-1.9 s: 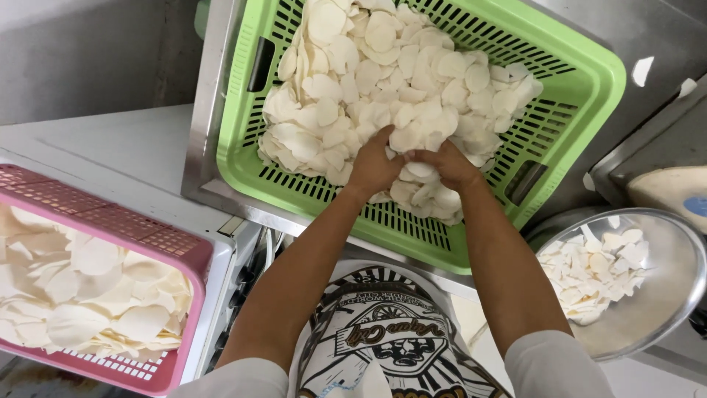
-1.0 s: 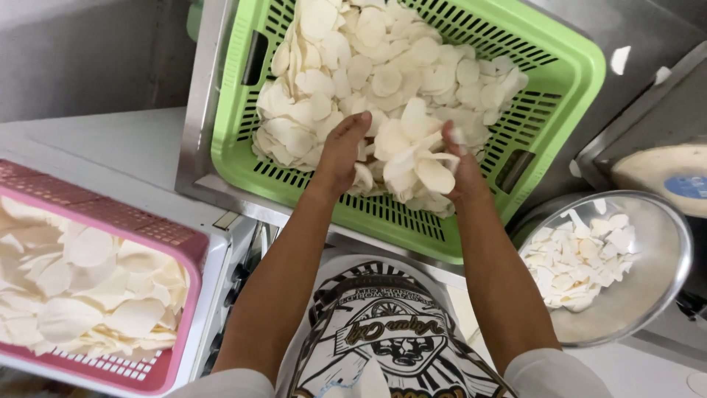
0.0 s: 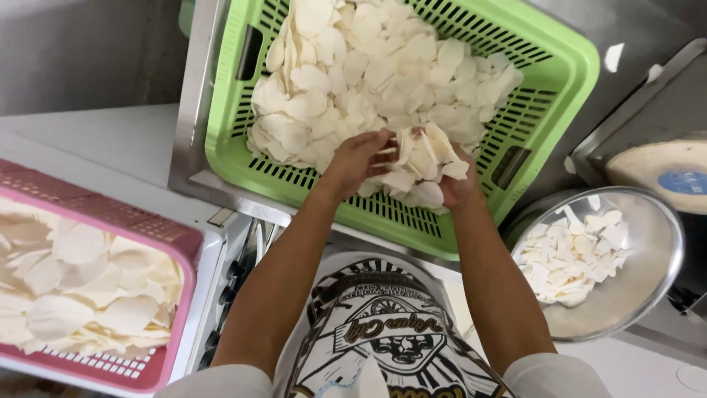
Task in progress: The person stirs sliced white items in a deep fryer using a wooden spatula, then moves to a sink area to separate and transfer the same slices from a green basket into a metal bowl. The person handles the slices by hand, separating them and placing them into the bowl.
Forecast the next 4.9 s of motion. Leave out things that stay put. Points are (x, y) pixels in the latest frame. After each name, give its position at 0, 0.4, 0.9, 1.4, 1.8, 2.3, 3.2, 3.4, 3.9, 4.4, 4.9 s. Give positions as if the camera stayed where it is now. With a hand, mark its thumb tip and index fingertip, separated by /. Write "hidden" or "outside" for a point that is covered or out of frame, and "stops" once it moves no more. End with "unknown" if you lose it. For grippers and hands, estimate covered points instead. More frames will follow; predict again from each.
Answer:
small white slice pieces: hidden hidden (376, 151) (345, 153) (350, 148) (399, 159) (566, 257) hidden hidden hidden hidden
left hand: (386, 130)/(387, 134) (390, 138)/(389, 138) (380, 148)/(383, 144) (349, 152)/(350, 154) (357, 148)/(362, 141) (393, 156)/(400, 146) (569, 258)/(575, 240) (568, 272)/(592, 241) (352, 123)/(346, 111) (369, 104)/(364, 100) (385, 147)/(381, 139)
right hand: (438, 141)/(410, 138) (440, 140)/(416, 132) (416, 160)/(417, 154) (371, 120)/(388, 122) (395, 137)/(398, 145) (415, 163)/(417, 160) (584, 263)/(579, 260) (618, 290)/(610, 285) (441, 170)/(444, 162) (401, 141)/(402, 139) (392, 137)/(392, 139)

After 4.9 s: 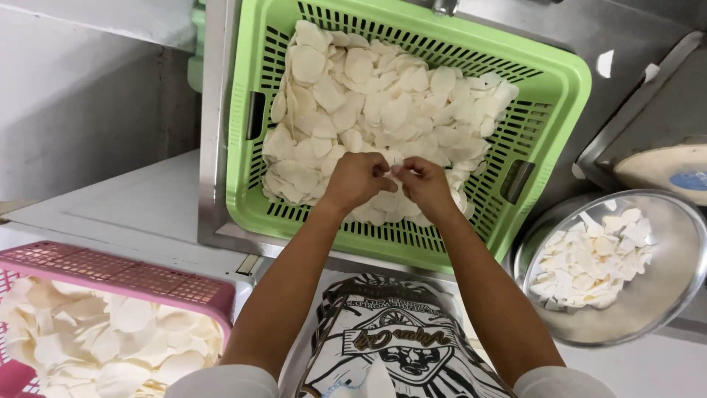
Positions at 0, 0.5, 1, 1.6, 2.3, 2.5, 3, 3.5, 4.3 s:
small bunch of white slices: (391, 168) (338, 142) (371, 124) (410, 148) (424, 183) (416, 188) (414, 190) (411, 181) (435, 195)
left hand: (391, 180)/(387, 172) (334, 131)/(333, 132) (377, 128)/(368, 126) (408, 162)/(401, 137) (422, 191)/(419, 171) (422, 192)/(418, 172) (426, 195)/(418, 176) (416, 182)/(408, 166) (436, 198)/(436, 185)
right hand: (397, 168)/(397, 169) (402, 156)/(409, 154) (403, 176)/(406, 173) (433, 158)/(428, 157) (442, 175)/(429, 189) (454, 177)/(437, 190) (430, 188)/(431, 198) (510, 224)/(507, 218) (476, 194)/(472, 194)

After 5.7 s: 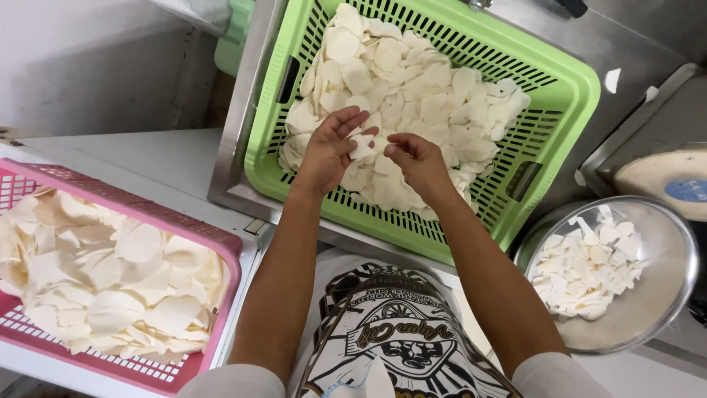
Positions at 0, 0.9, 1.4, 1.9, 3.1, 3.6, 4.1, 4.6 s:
thin white slice: hidden hidden hidden hidden (378, 151) (395, 154) (512, 214) (598, 294)
left hand: (357, 141)/(356, 108) (340, 148)/(338, 140) (432, 182)/(437, 167) (543, 231)/(529, 196) (378, 151)/(376, 154) (395, 153)/(387, 147) (510, 219)/(509, 213) (601, 293)/(599, 287)
right hand: (385, 147)/(387, 138) (391, 142)/(395, 128) (430, 188)/(431, 173) (559, 254)/(564, 244) (436, 188)/(435, 183) (453, 189)/(453, 182) (553, 231)/(554, 223) (581, 290)/(592, 273)

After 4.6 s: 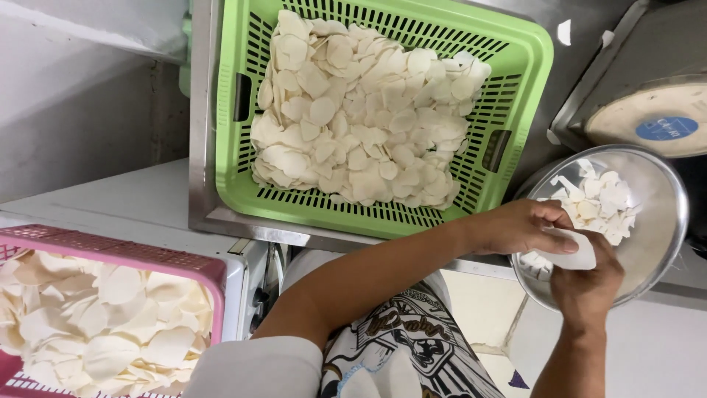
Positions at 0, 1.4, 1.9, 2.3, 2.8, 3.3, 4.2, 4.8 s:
handful of white slices: hidden (367, 175) (372, 169) (375, 169) (350, 130) (320, 127) (310, 126) hidden
left hand: (571, 249)/(571, 243) (349, 173)/(333, 162) (369, 181)/(354, 164) (367, 152)/(357, 151) (345, 138)/(341, 124) (319, 127)/(313, 114) (328, 131)/(290, 111) (332, 138)/(312, 118)
right hand: (562, 248)/(570, 229) (371, 183)/(391, 164) (363, 181)/(380, 162) (366, 185)/(370, 167) (372, 134)/(371, 120) (338, 129)/(344, 106) (336, 133)/(338, 96) (341, 148)/(344, 128)

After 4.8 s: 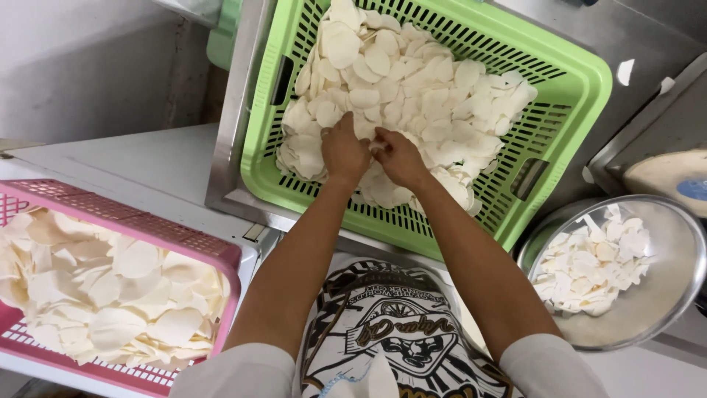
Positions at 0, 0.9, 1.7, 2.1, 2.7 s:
round white slice: hidden (365, 119) (362, 107) (369, 84) (377, 74)
left hand: (365, 138)/(348, 114) (354, 116)/(363, 118) (354, 109)/(357, 116) (336, 108)/(330, 98) (336, 98)/(318, 78)
right hand: (371, 149)/(376, 129) (366, 116)/(374, 102) (369, 97)/(372, 103) (375, 58)/(401, 88) (393, 52)/(387, 67)

